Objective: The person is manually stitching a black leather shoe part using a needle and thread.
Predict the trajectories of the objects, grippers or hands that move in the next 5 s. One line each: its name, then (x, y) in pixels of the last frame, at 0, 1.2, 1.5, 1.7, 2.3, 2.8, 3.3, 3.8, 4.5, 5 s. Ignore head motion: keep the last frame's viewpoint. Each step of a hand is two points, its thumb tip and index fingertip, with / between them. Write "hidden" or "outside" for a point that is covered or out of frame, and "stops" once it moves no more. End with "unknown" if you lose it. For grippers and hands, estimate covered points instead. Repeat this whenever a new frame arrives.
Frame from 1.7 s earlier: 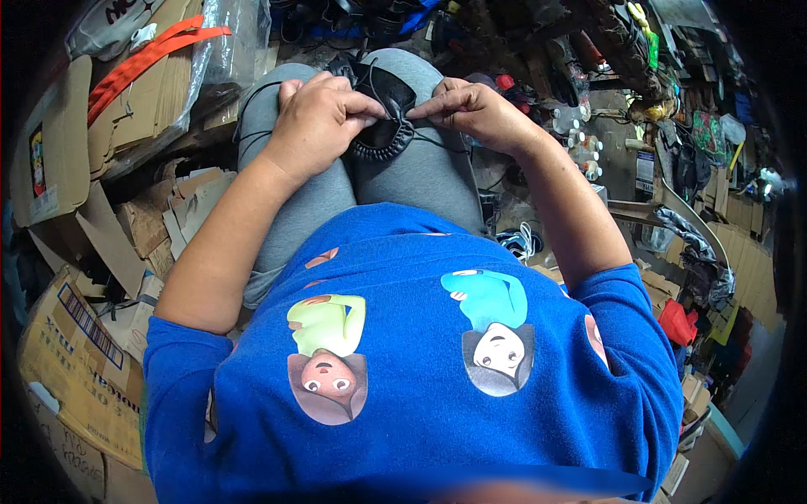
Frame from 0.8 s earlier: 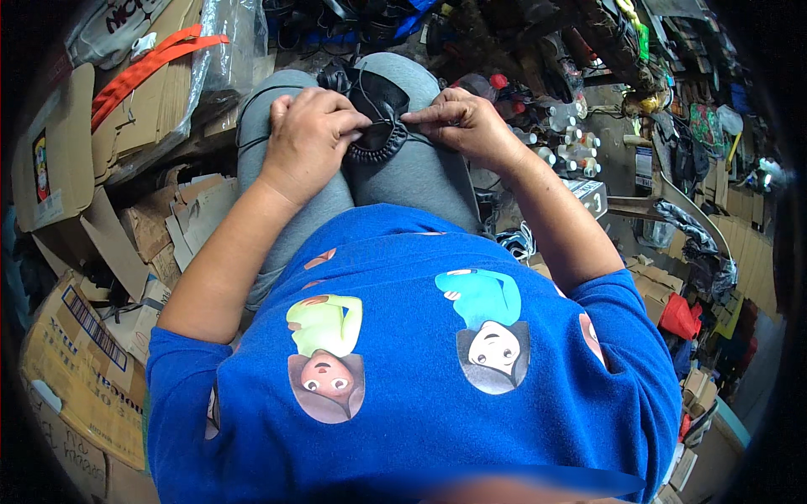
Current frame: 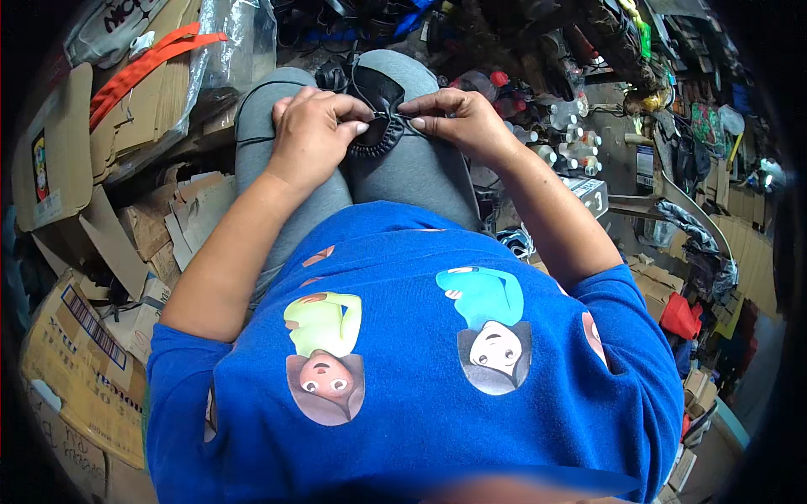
black leather shoe upper: (376, 113) (382, 106) (386, 104) (383, 106) (366, 104) (366, 104) (366, 104) (377, 121) (377, 124) (375, 130)
black thread: (386, 116) (425, 106) (418, 95) (414, 122) (421, 97) (417, 111) (426, 99) (401, 105) (406, 114) (399, 109)
metal sewing needle: (403, 118) (461, 105) (431, 80) (435, 85) (446, 101) (455, 113) (538, 121) (409, 103) (410, 113) hidden
left hand: (361, 127)/(363, 117) (374, 113)/(378, 108) (373, 115)/(376, 108) (363, 114)/(374, 107) (180, 155)/(185, 149) (248, 172)/(243, 165) (165, 169)/(158, 143) (387, 109)/(385, 100) (383, 120)/(401, 108) (374, 122)/(401, 105)
right hand: (414, 126)/(402, 110) (462, 105)/(467, 103) (441, 78)/(445, 68) (419, 104)/(420, 101) (519, 82)/(518, 81) (473, 114)/(466, 107) (547, 130)/(544, 120) (423, 103)/(419, 97) (424, 125)/(416, 115) (432, 110)/(412, 116)

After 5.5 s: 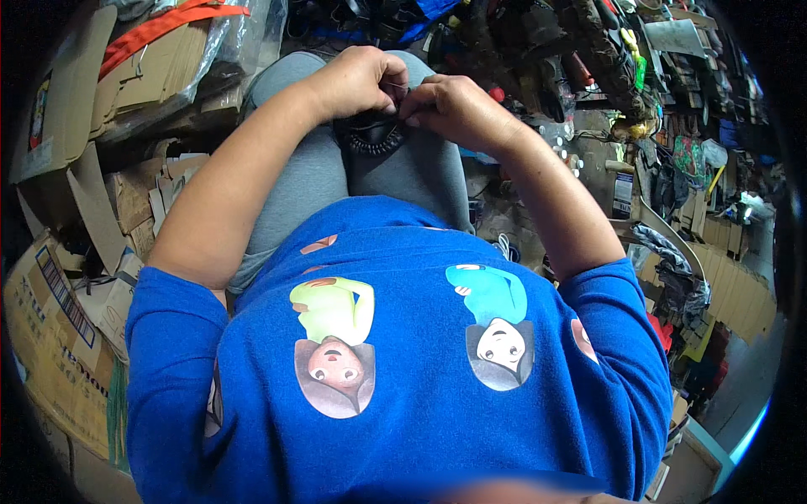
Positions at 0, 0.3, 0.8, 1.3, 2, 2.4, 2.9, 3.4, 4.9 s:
black leather shoe upper: (373, 129) (378, 105) (378, 105) (378, 105) (374, 99) (370, 85) (393, 72) (397, 69) (393, 111)
black thread: (398, 107) (433, 105) (430, 129) (436, 109) (355, 113) (361, 105) (357, 108) (295, 75) (432, 99)
metal sewing needle: hidden hidden hidden hidden (397, 118) (414, 129) (437, 156) (417, 108) (430, 117)
left hand: (386, 108)/(394, 93) (328, 146)/(337, 118) (275, 29)/(278, 60) (172, 115)/(174, 92) (347, 55)/(318, 47) (294, 45)/(280, 41) (319, 44)/(306, 33) (391, 140)/(394, 116) (410, 101)/(419, 98)
right hand: (415, 121)/(406, 113) (501, 115)/(487, 117) (499, 158)/(509, 162) (553, 116)/(551, 100) (394, 123)/(406, 116) (407, 125)/(418, 136) (422, 124)/(424, 128) (419, 109)/(424, 106) (450, 124)/(440, 114)

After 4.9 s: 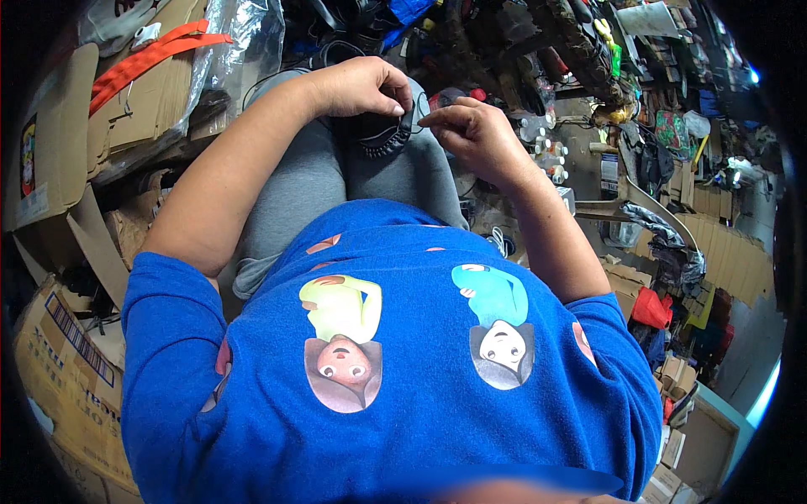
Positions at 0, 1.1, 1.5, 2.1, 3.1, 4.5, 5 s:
black leather shoe upper: (381, 126) (376, 128) (379, 128) (376, 128) (376, 130) (369, 135) (368, 138)
black thread: (417, 111) (404, 128) (408, 123) (405, 122) (396, 129) (414, 115) (425, 118)
metal sewing needle: (417, 129) (411, 125) (413, 128) (412, 129) (402, 126) (406, 134) (403, 146)
left hand: (396, 114)/(404, 110) (396, 118)/(403, 114) (392, 117)/(399, 117) (391, 117)/(396, 116) (391, 118)/(397, 116) (385, 126)/(395, 124) (369, 134)/(395, 137)
right hand: (437, 134)/(426, 124) (427, 130)/(417, 122) (430, 133)/(418, 125) (427, 137)/(417, 128) (421, 130)/(415, 125) (425, 146)/(412, 133) (425, 158)/(414, 147)

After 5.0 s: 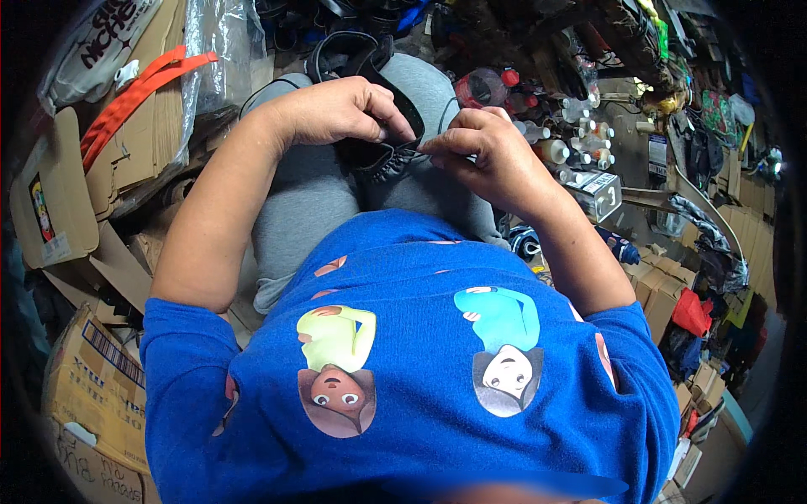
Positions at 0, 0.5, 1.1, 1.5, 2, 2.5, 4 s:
black thread: (441, 117) (442, 111) (404, 147) (439, 116) (404, 144) (428, 138) (423, 142)
metal sewing needle: (419, 151) (420, 146) (416, 142) (421, 153) (414, 141) (423, 129) (418, 129)
left hand: (377, 142)/(409, 141) (386, 138)/(408, 137) (393, 137)/(412, 134) (390, 135)/(407, 132) (398, 131)/(412, 127) (394, 129)/(410, 117) (391, 128)/(402, 116)
right hand: (445, 164)/(431, 151) (443, 155)/(430, 145) (441, 151)/(426, 142) (446, 163)/(430, 149) (439, 151)/(426, 145) (442, 131)/(429, 128) (436, 136)/(424, 129)

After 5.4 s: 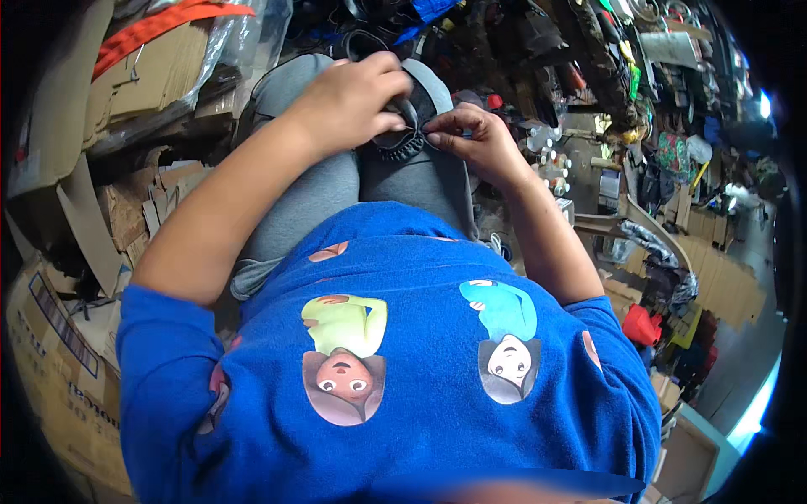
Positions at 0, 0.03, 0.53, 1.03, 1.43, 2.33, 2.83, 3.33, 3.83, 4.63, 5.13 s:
black leather shoe upper: (396, 121) (398, 114) (401, 107) (400, 108) (406, 106) (408, 111) (416, 116) (422, 121) (412, 125) (412, 125) (402, 106)
black thread: (406, 136) (405, 130) (373, 114) (401, 125) (404, 125) (410, 131) (422, 141) (464, 131) (443, 127) (386, 119) (406, 113)
metal sewing needle: (422, 132) (424, 128) (419, 129) (416, 129) (417, 127) (417, 129) (440, 135) hidden hidden (439, 120) (429, 121)
left hand: (389, 125)/(397, 101) (378, 123)/(385, 97) (270, 77)/(299, 59) (371, 120)/(383, 108) (368, 119)/(385, 113) (378, 116)/(393, 111) (380, 122)/(398, 107) (390, 116)/(405, 105) (392, 38)/(408, 76) outside (369, 120)/(380, 108)
right hand: (433, 137)/(429, 128) (433, 137)/(430, 128) (438, 156)/(424, 135) (448, 144)/(425, 127) (442, 135)/(423, 127) (437, 137)/(418, 126) (441, 145)/(440, 133) (577, 159)/(563, 141) (480, 171)/(486, 177) (453, 128)/(444, 109) (444, 133)/(430, 115)

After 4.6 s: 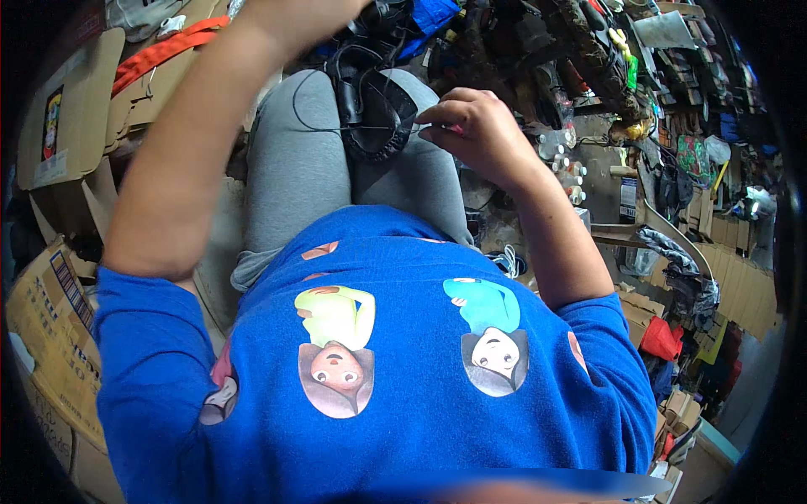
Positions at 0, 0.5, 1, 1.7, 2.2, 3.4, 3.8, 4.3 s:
black thread: (359, 127) (390, 122) (391, 129) (396, 118) (394, 127) (402, 125) (435, 114) (413, 135)
metal sewing needle: (419, 126) (415, 129) (409, 138) (402, 133) (414, 132) hidden (520, 84) (496, 153)
left hand: outside (354, 131)/(364, 119) (355, 141)/(362, 131) (385, 135)/(382, 126) (359, 131)/(361, 128) (321, 134)/(335, 128) (298, 88)/(294, 92) (195, 149)/(190, 141)
right hand: (433, 133)/(423, 115) (431, 140)/(414, 123) (416, 148)/(407, 126) (406, 138)/(407, 132) (422, 140)/(428, 139) (439, 134)/(428, 125) (542, 80)/(527, 81) (492, 162)/(486, 153)

